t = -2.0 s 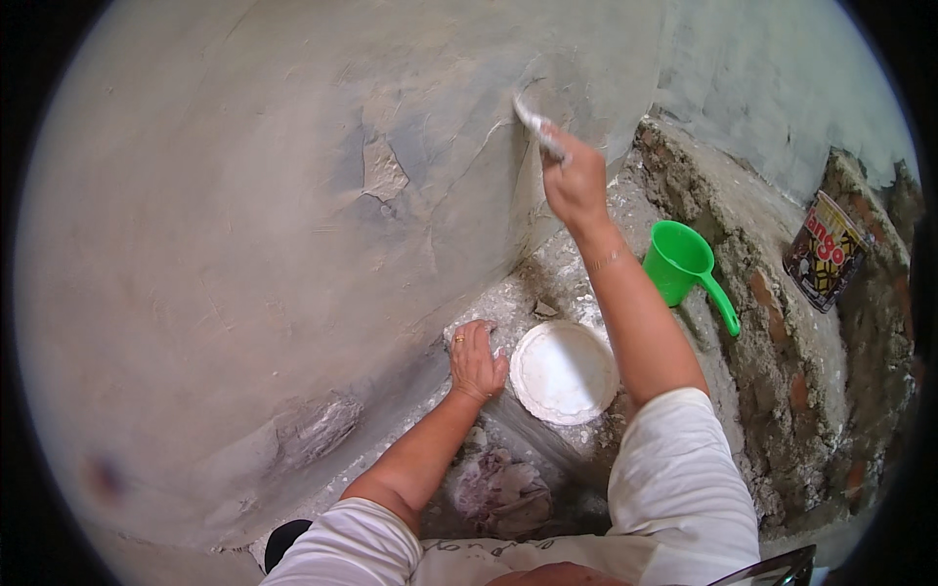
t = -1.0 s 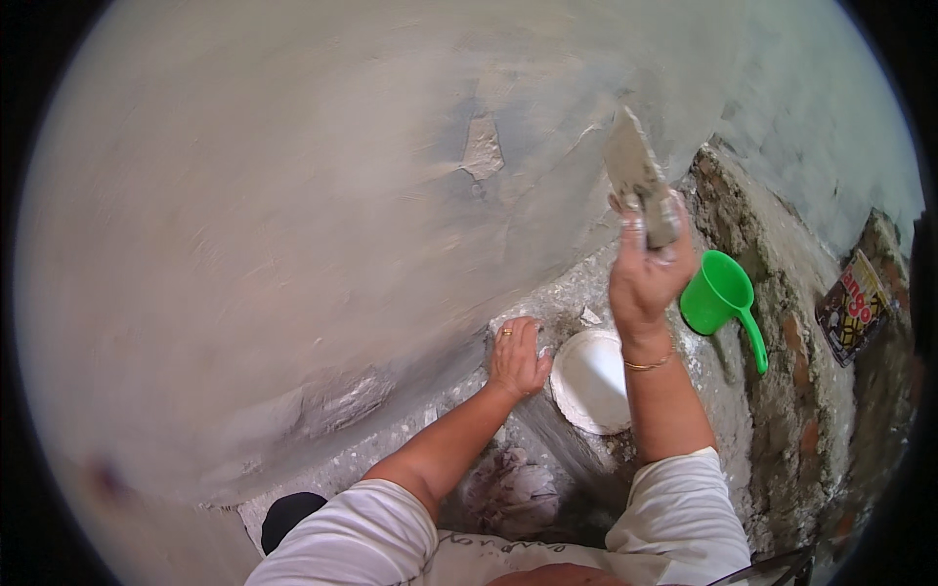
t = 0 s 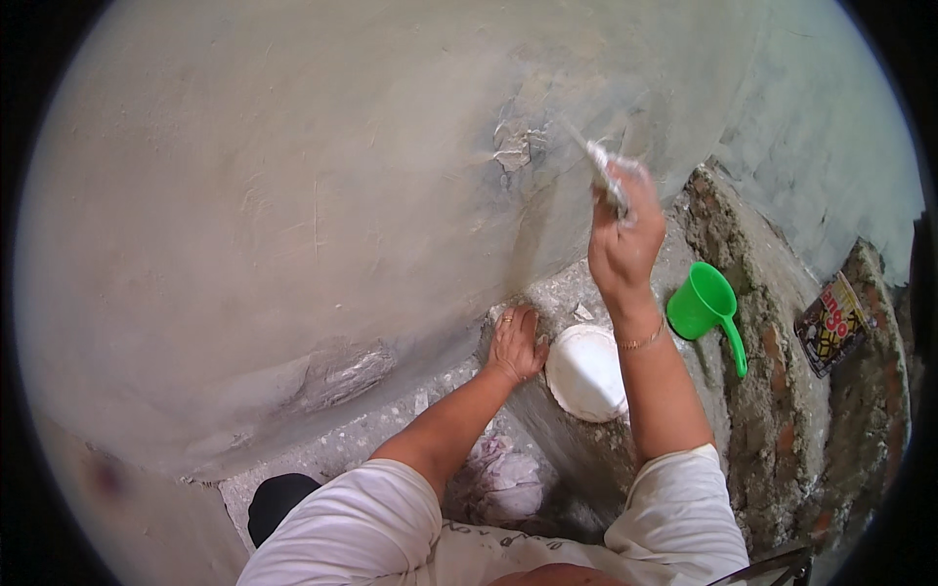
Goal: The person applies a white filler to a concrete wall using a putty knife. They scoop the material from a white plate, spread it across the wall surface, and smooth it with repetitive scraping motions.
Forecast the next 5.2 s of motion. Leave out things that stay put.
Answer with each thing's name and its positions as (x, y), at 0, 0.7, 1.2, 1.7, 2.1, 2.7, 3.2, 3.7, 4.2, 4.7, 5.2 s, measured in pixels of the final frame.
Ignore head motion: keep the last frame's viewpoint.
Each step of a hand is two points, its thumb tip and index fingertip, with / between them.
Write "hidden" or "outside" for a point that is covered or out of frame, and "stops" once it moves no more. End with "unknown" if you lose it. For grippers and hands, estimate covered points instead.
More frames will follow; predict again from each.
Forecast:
putty knife: (602, 168) (535, 156) (539, 95) (567, 220) (508, 220) (530, 199) (508, 191) (576, 149) (570, 243) (499, 201) (579, 115)
right hand: (599, 196)/(600, 166) (566, 201)/(554, 170) (567, 140)/(554, 101) (583, 247)/(578, 218) (520, 253)/(517, 223) (563, 221)/(554, 197) (528, 227)/(521, 194) (584, 164)/(577, 151) (580, 250)/(580, 235) (540, 241)/(519, 211) (599, 169)/(588, 131)

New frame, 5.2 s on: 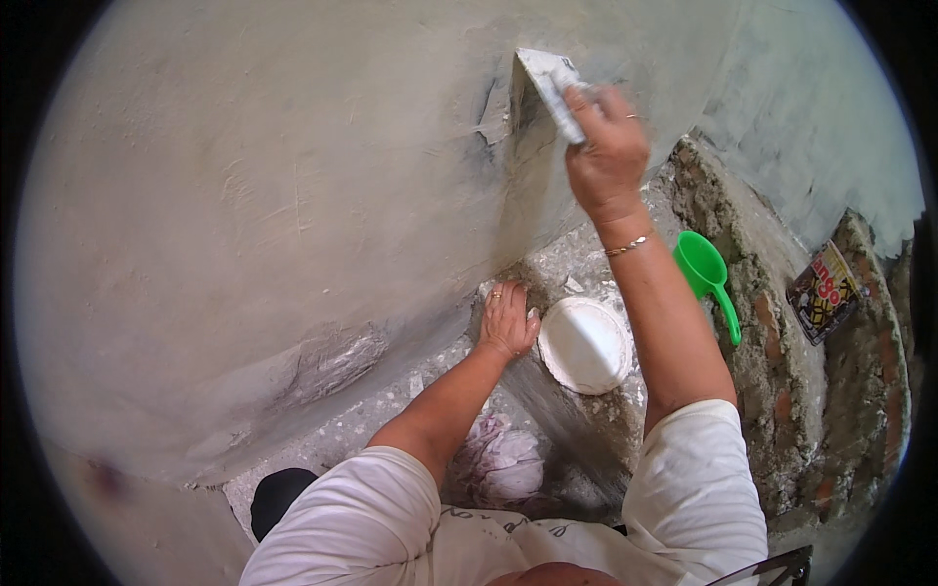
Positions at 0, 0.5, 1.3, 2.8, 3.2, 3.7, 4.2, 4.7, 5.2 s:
putty knife: (553, 88) (550, 160) (642, 338) (587, 356) (568, 343) (620, 329) (617, 321) (603, 305) (555, 322)
left hand: (532, 317)/(521, 286) (529, 317)/(518, 288) (532, 314)/(518, 288) (564, 390)/(535, 324) (563, 389)/(538, 327) (567, 386)/(538, 328) (571, 386)/(538, 325) stops
right hand: (575, 140)/(562, 103) (562, 207)/(554, 176) (657, 334)/(655, 327) (615, 364)/(623, 356) (602, 346)/(610, 339) (642, 320)/(643, 318) (638, 315)/(641, 307) (623, 294)/(627, 281) (561, 306)/(562, 296)

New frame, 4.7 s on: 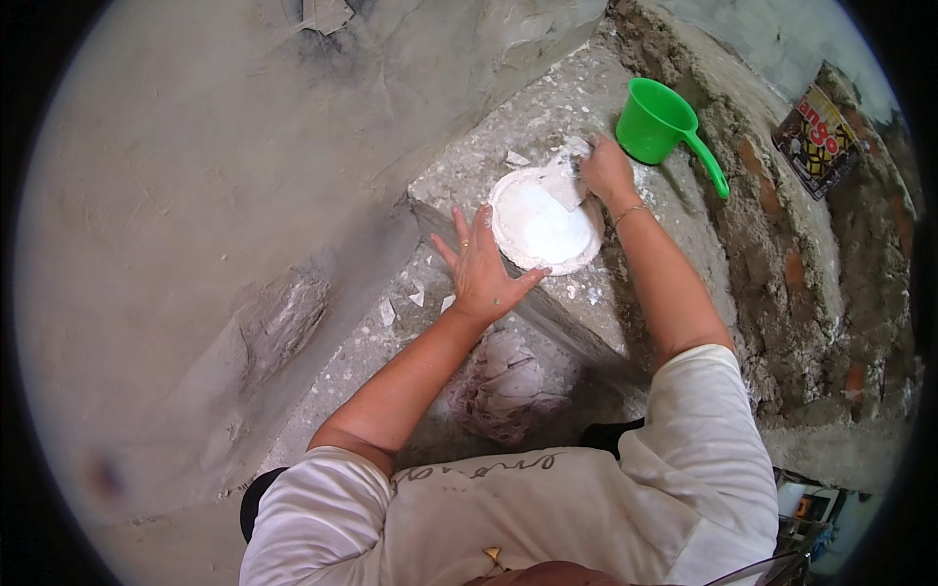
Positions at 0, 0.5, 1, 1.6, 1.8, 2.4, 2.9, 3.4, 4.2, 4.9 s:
putty knife: (564, 174) (511, 204) (525, 163) (517, 163) (518, 162) (507, 197) (575, 208) (578, 196) (554, 220) (593, 190)
right hand: (583, 158)/(586, 143) (513, 185)/(512, 173) (526, 144)/(539, 132) (512, 155)/(526, 138) (513, 156)/(525, 137) (503, 184)/(515, 167) (579, 188)/(595, 167) (597, 181)/(610, 170) (579, 219)/(594, 222) (614, 201)/(610, 184)

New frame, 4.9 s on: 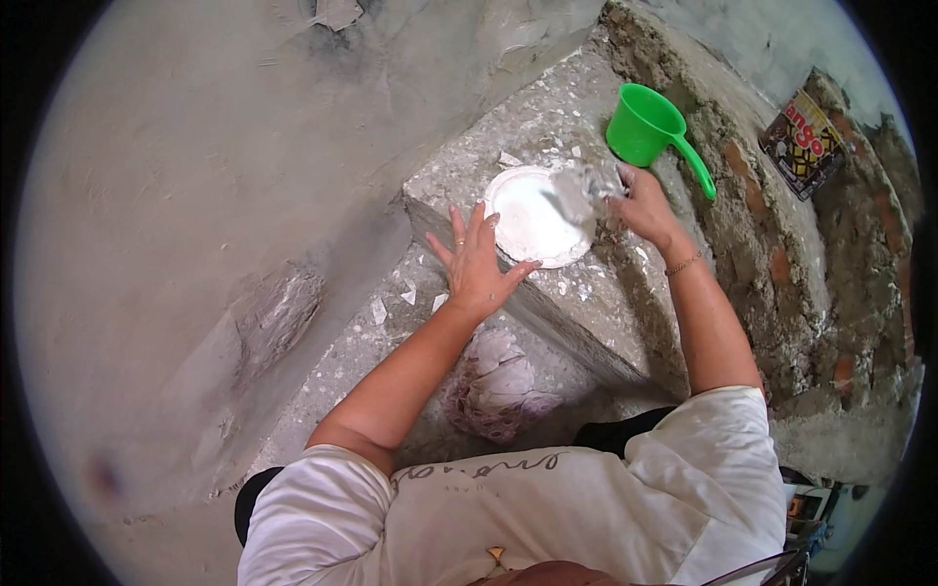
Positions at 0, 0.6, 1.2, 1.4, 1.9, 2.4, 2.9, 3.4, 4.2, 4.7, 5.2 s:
putty knife: (583, 190) (537, 179) (520, 202) (546, 181) (548, 159) (523, 168) (505, 189) (552, 176) (564, 186) (576, 190) (586, 174)
left hand: (533, 265)/(490, 217) (520, 242)/(499, 210) (528, 261)/(497, 214) (529, 262)/(497, 215) unknown
right hand: (604, 201)/(600, 185) (560, 189)/(554, 184) (546, 207)/(538, 199) (569, 197)/(555, 187) (559, 173)/(549, 165) (547, 185)/(540, 174) (533, 196)/(526, 185) (562, 190)/(561, 185) (578, 210)/(581, 206) (569, 215)/(582, 214) (597, 200)/(597, 192)

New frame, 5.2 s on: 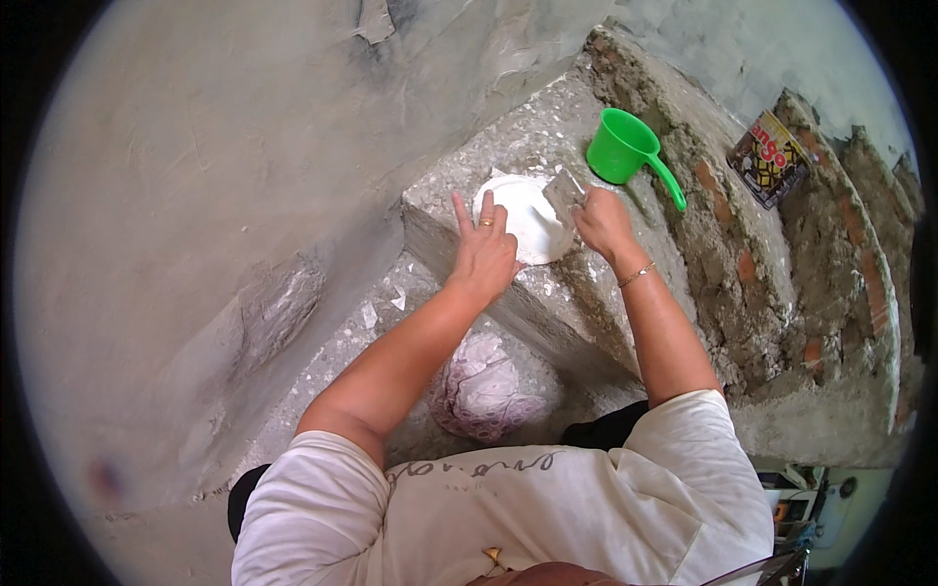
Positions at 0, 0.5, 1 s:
putty knife: (567, 188) (560, 190) (575, 217)
left hand: (517, 266)/(500, 247) (518, 256)/(511, 246) (506, 268)/(494, 227)
right hand: (577, 211)/(576, 204) (574, 206)/(579, 200) (591, 210)/(602, 200)

